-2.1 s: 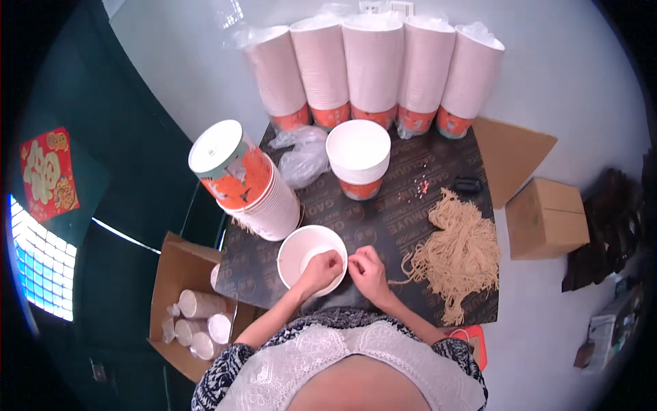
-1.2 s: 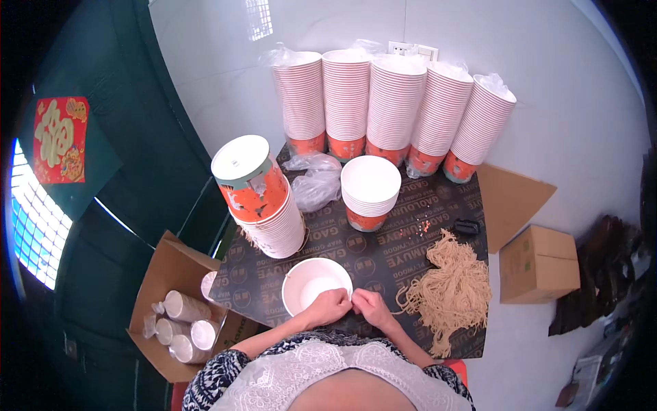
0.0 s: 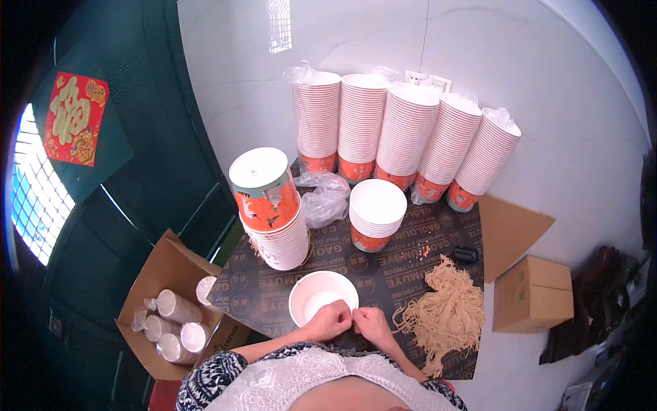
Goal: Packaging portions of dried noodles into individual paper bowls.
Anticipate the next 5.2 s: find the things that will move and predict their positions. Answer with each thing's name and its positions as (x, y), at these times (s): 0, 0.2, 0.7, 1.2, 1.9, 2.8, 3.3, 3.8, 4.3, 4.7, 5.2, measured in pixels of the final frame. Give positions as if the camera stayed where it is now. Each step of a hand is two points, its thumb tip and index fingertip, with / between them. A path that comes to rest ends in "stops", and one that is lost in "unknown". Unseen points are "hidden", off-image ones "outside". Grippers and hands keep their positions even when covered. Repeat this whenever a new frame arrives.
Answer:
white and orange paper bowl: (323, 302) (324, 302) (323, 301) (321, 296) (321, 295) (324, 294) (324, 295) (322, 288) (330, 294) (330, 294) (323, 294)
single strand of tan twine: (374, 196) (353, 315) (351, 315) (350, 314) (356, 300) (356, 305) (353, 307) (362, 291) (352, 300) stops
left hand: (349, 320)/(345, 320) (348, 316)/(345, 316) (344, 313)/(346, 309) (348, 317)/(350, 309) (326, 298)/(336, 295) (351, 312)/(349, 304) (350, 309)/(349, 309) (335, 313)/(330, 312) (338, 310)/(329, 313) (341, 311)/(332, 315) (342, 319)/(337, 319)
right hand: (355, 312)/(356, 323) (356, 314)/(358, 321) (359, 316)/(359, 314) (354, 312)/(352, 316) (359, 307)/(358, 311) (361, 304)/(358, 302) (358, 309)/(358, 310) (375, 297)/(375, 297) (359, 306)/(365, 305) (358, 306)/(365, 307) (357, 304)/(358, 303)

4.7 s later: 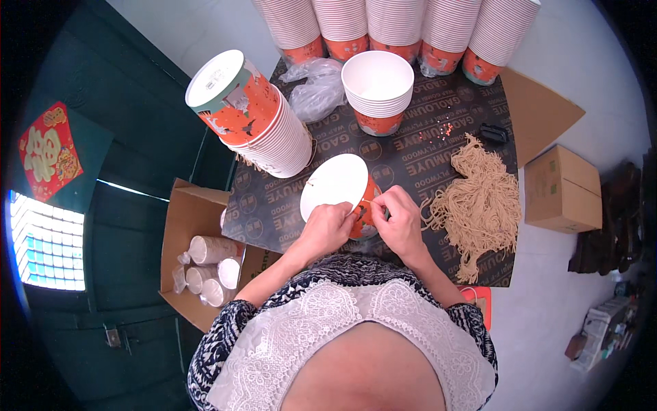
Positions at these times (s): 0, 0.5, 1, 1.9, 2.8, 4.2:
white and orange paper bowl: (340, 196) (333, 197) (335, 205) (345, 215) (353, 213) (335, 214)
left hand: (355, 214)/(347, 221) (359, 222)/(354, 223) (364, 220)/(364, 215) (379, 218)/(378, 222) (382, 232)/(383, 230) (363, 214)/(368, 218)
right hand: (374, 206)/(381, 206) (373, 202)/(374, 201) (374, 200)/(377, 200) (391, 189)/(392, 192) (391, 199)/(388, 202) (386, 198)/(379, 189)

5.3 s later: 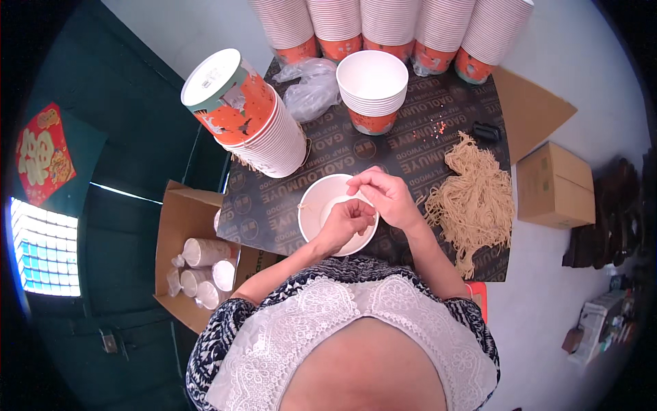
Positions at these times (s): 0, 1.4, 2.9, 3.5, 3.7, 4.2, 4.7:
single strand of tan twine: (354, 206) (338, 211) stops
left hand: (370, 221)/(372, 217) (358, 216)/(365, 217) (366, 212)/(365, 212) stops
right hand: (363, 188)/(353, 185) (378, 208)/(380, 208) (377, 208)/(373, 202) (373, 210)/(374, 206) (374, 209)/(376, 206) (374, 213)/(377, 210) (375, 207)/(371, 202)

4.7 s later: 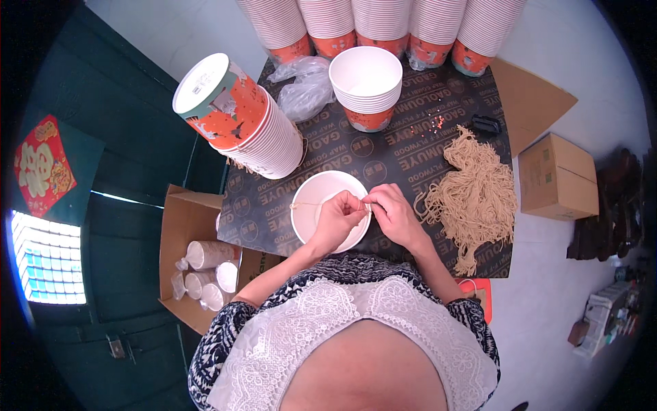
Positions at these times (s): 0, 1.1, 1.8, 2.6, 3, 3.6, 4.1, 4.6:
white and orange paper bowl: (331, 212) (326, 208) (323, 209) (329, 219) (324, 217) (318, 200) (316, 201) (313, 199)
single strand of tan twine: (335, 206) (331, 204) (328, 206) (333, 216) (328, 213) (322, 197) (319, 196) (316, 196)
left hand: (365, 211)/(359, 210) (362, 206)/(361, 206) (356, 200)/(355, 205) (349, 199)/(349, 204) (347, 204)/(344, 210) (350, 198)/(345, 204) (349, 201)/(355, 202) (343, 206)/(345, 200)
right hand: (374, 205)/(369, 200) (371, 203)/(365, 196) (368, 205)/(369, 203) (375, 204)/(373, 204) (374, 209)/(370, 211) (366, 214)/(363, 217) (355, 213)/(354, 209) (355, 209)/(354, 205)

